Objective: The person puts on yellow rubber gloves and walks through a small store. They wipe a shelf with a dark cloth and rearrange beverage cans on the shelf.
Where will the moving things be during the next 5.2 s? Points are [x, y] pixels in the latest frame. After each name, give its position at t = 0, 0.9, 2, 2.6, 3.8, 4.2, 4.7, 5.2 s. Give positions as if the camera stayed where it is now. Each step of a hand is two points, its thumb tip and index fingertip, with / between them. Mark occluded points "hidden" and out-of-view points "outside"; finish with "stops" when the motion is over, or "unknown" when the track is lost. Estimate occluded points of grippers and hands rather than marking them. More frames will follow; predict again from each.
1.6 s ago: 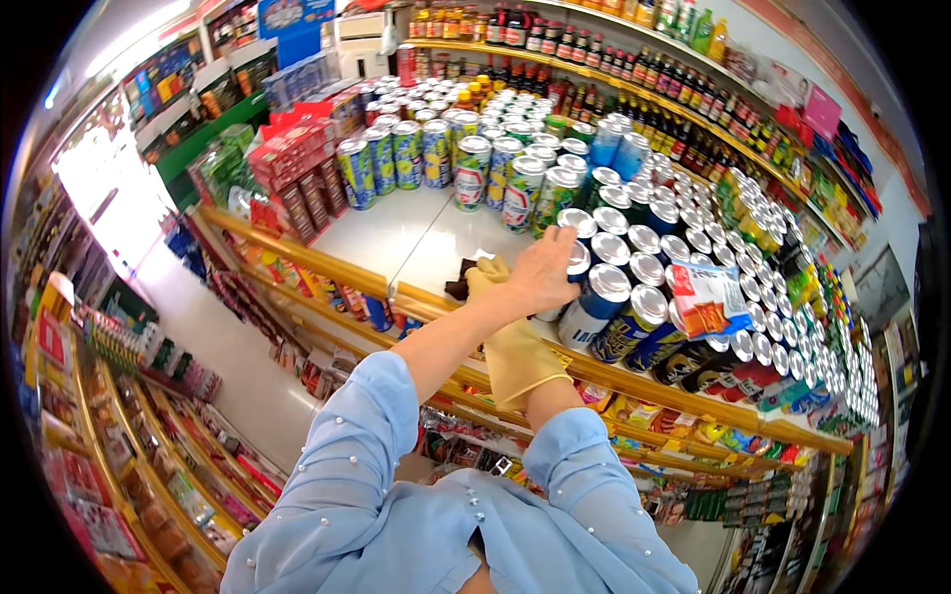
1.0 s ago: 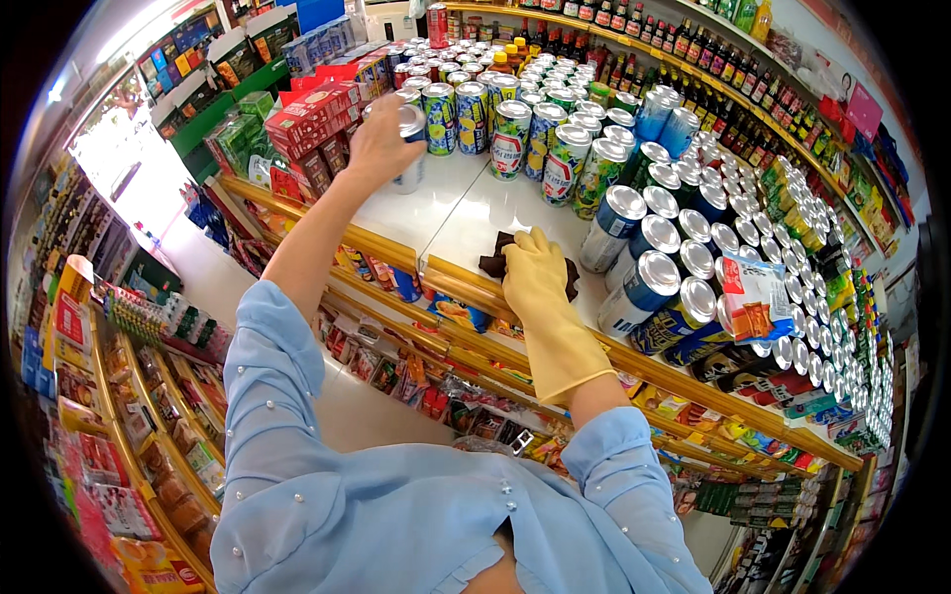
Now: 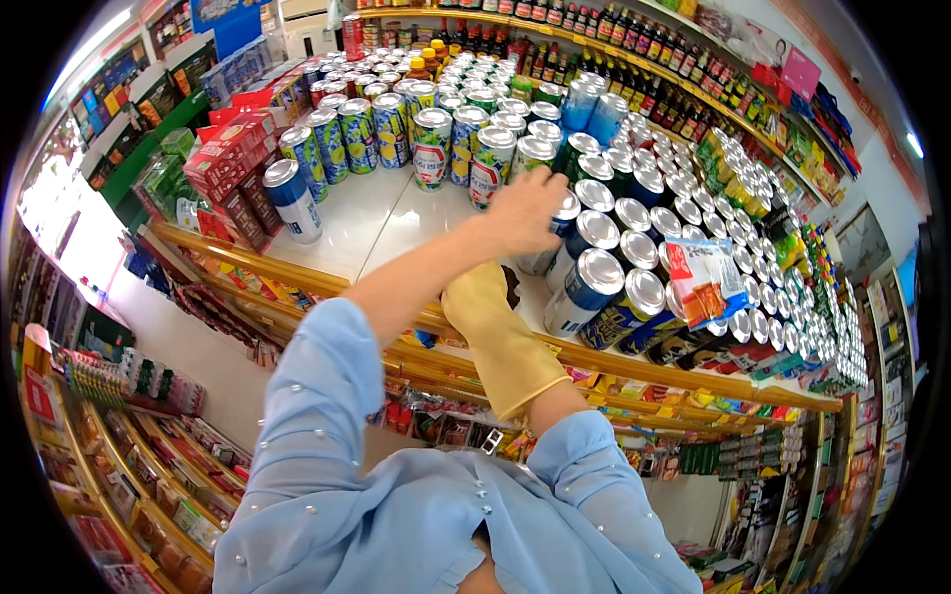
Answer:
dark brown cloth: [505, 285] [460, 278] [445, 273] [458, 277] [487, 284] [448, 263] [456, 276] [455, 276]
blue and white can: [548, 233] [340, 172] [325, 140] stops
blue and white can: [582, 293] [582, 293] [581, 290] [366, 155] stops
blue and white can: [582, 247] [582, 247] [582, 247] [582, 247] [582, 247] [597, 258] [349, 180] [337, 189]
left hand: [544, 236]/[552, 186] [346, 158]/[333, 134] [585, 303]/[587, 253] [384, 143]/[363, 109] [584, 257]/[606, 205] [590, 274]/[603, 231] [374, 174]/[363, 139] [346, 178]/[341, 149]
right hand: [447, 281]/[438, 254] [453, 286]/[447, 275] stops

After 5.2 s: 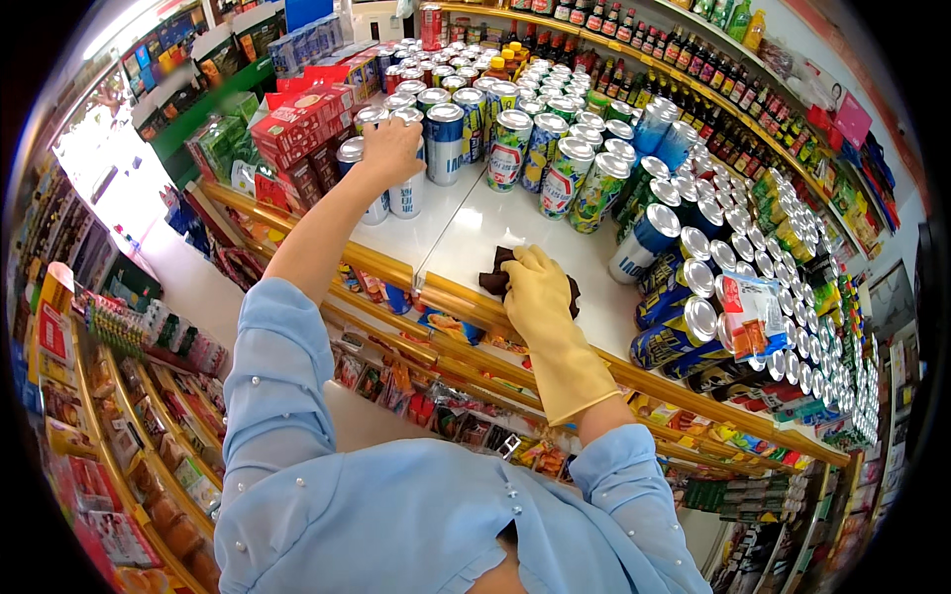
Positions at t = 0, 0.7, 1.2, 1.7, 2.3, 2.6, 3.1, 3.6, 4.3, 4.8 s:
dark brown cloth: [517, 278] [498, 274] [521, 284] [521, 284] [521, 284] [521, 284] [512, 281] [495, 258] [458, 241] [457, 259]
left hand: [416, 166]/[413, 135] [388, 231]/[399, 217] [368, 276]/[369, 240] [569, 301]/[592, 281] [763, 319]/[763, 318] [737, 329]/[743, 322] [411, 398]/[412, 385] [405, 484]/[404, 478] [396, 467]/[394, 460] [394, 470]/[392, 464]
right hand: [518, 283]/[509, 271] [514, 280]/[509, 266] [512, 265]/[514, 251] [654, 427]/[654, 403] [710, 502]/[710, 483] [677, 479]/[679, 459] [533, 294]/[529, 265] [484, 235]/[482, 229] [433, 226]/[442, 223] [433, 237]/[445, 234]

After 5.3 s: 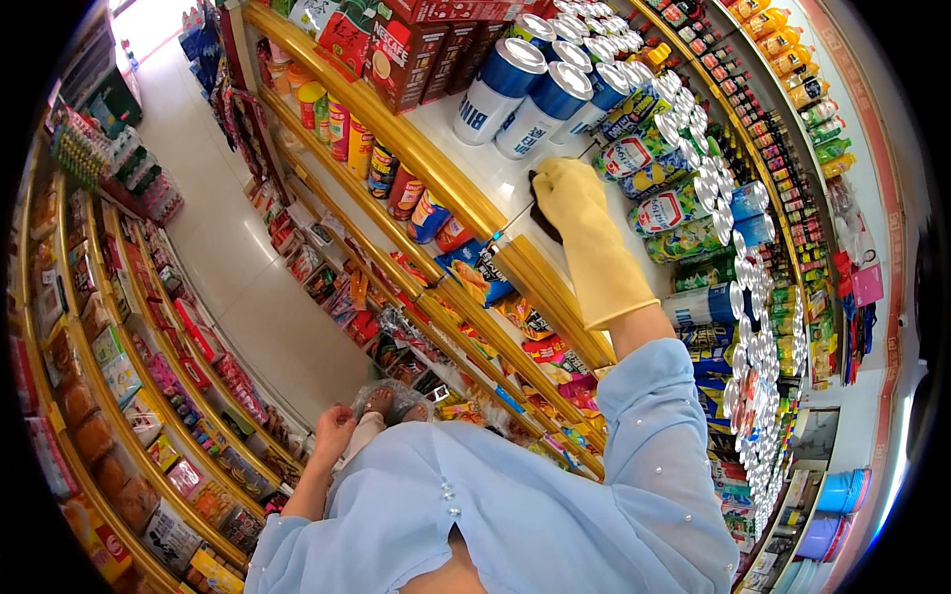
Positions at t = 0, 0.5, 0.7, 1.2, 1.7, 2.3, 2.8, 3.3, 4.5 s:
dark brown cloth: [545, 212] [543, 231] [524, 217] [581, 269] [573, 226] [587, 209] [605, 289] [597, 231] [610, 298]
left hand: [354, 420]/[351, 411] [368, 408]/[367, 401] [361, 416]/[360, 408] [359, 418]/[357, 411] [355, 422]/[354, 416] [346, 426]/[345, 420] [359, 413]/[358, 408] [347, 435]/[345, 430] [381, 388]/[382, 381]
right hand: [544, 178]/[543, 179] [538, 190]/[535, 191] [521, 185]/[521, 184] [585, 237]/[581, 239] [578, 210]/[582, 209] [590, 214]/[586, 204] [595, 265]/[597, 257] [593, 217]/[592, 215] [612, 295]/[621, 287]

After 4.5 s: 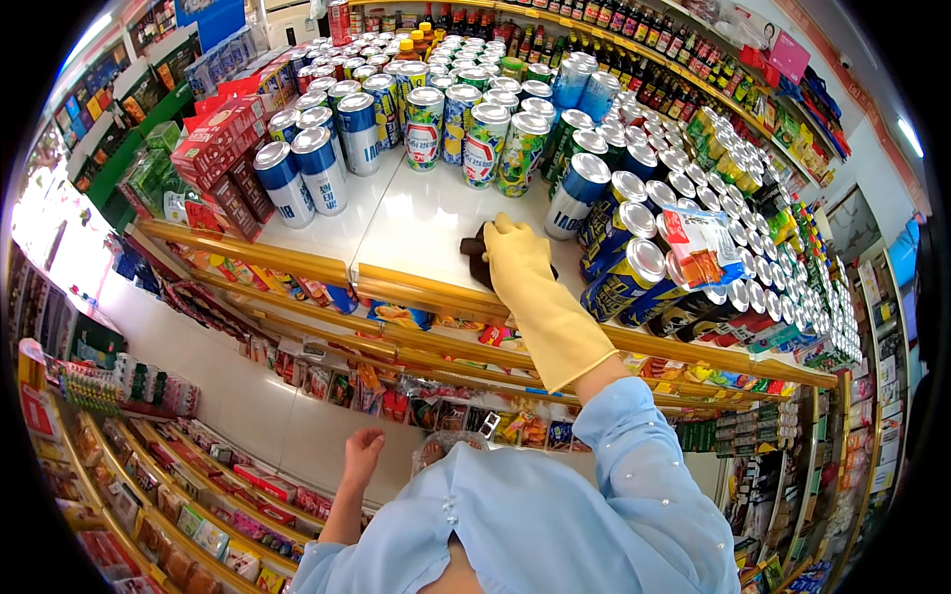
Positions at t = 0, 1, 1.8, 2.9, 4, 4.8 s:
dark brown cloth: [490, 255] [498, 245] [499, 251] [505, 255] [538, 265] [495, 249]
blue and white can: [576, 196] [575, 207] [372, 153] stops
green soda can: [580, 150] [580, 150] [580, 150] [573, 173] [590, 162] [402, 130]
left hand: [382, 438]/[382, 433] [590, 200]/[595, 169] [382, 145]/[374, 113] [582, 176]/[598, 152] [593, 174]/[599, 144] [420, 121]/[417, 89]

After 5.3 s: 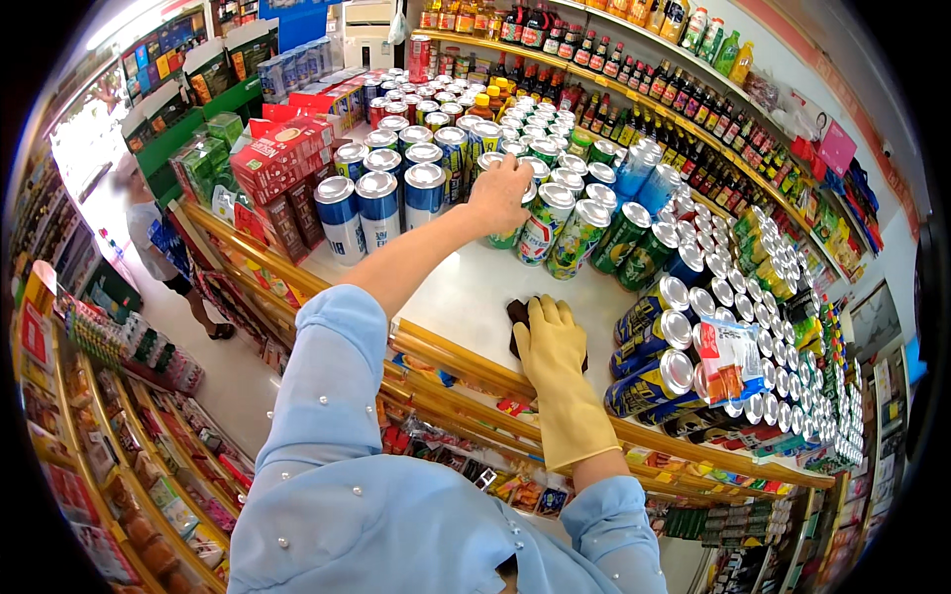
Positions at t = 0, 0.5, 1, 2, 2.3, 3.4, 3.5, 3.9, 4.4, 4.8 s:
dark brown cloth: [535, 328] [536, 329] [536, 331] [564, 315] [561, 327] stops
green soda can: [505, 215] [487, 213] [460, 206] [482, 208] stops
green soda can: [620, 238] [620, 238] [620, 238] [620, 238] [629, 241] [655, 172] [621, 170] [502, 205] [502, 211] [508, 204]
left hand: [521, 216]/[528, 178] [507, 209]/[509, 176] [466, 190]/[473, 162] [496, 312]/[511, 290] [620, 249]/[644, 220] [657, 155]/[656, 115] [619, 154]/[630, 108] [501, 199]/[508, 162] [496, 200]/[511, 173] [641, 241]/[662, 209]
right hand: [523, 327]/[536, 302] [525, 326]/[538, 304] [524, 327]/[536, 304] [565, 309]/[576, 307] [548, 321]/[567, 303] stops

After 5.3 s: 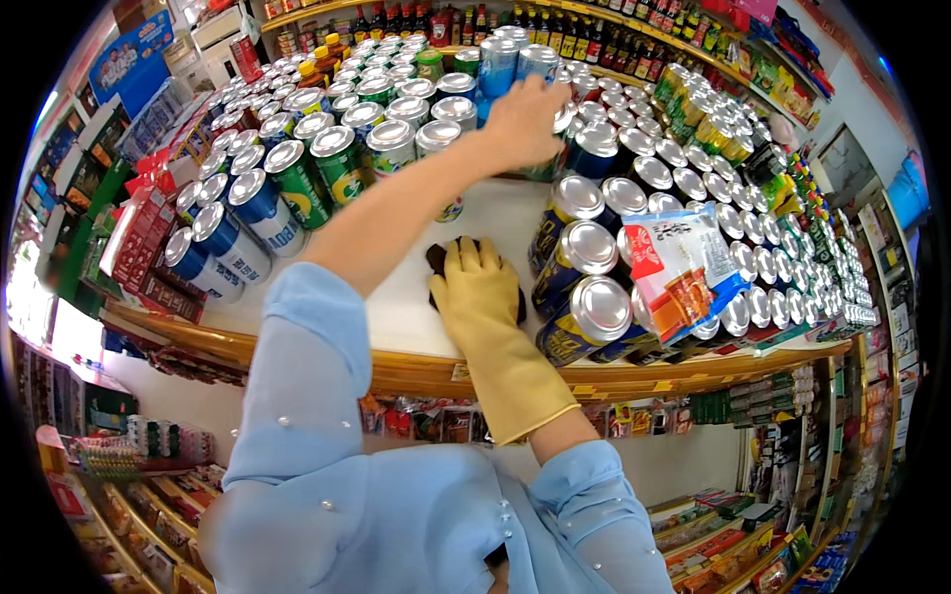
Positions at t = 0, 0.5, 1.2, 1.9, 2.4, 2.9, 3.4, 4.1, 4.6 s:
dark brown cloth: [468, 276] [467, 277] [466, 275] [461, 275] [459, 278] [461, 275] [473, 249] [494, 201] hidden
green soda can: [548, 148] [333, 192] [315, 213] [293, 213] stops
left hand: [558, 143]/[561, 100] [339, 184]/[336, 126] [324, 205]/[321, 159] [375, 232]/[377, 181] [607, 345]/[613, 272] [610, 334]/[612, 270] [359, 322]/[341, 292] [369, 351]/[342, 311] [371, 351]/[343, 312]
right hand: [443, 276]/[456, 251] [449, 274]/[463, 245] [448, 273]/[462, 245] [438, 274]/[452, 245] [449, 272]/[462, 254] [447, 273]/[462, 255] [481, 227]/[490, 228] [490, 175]/[497, 169] [550, 173]/[553, 174]

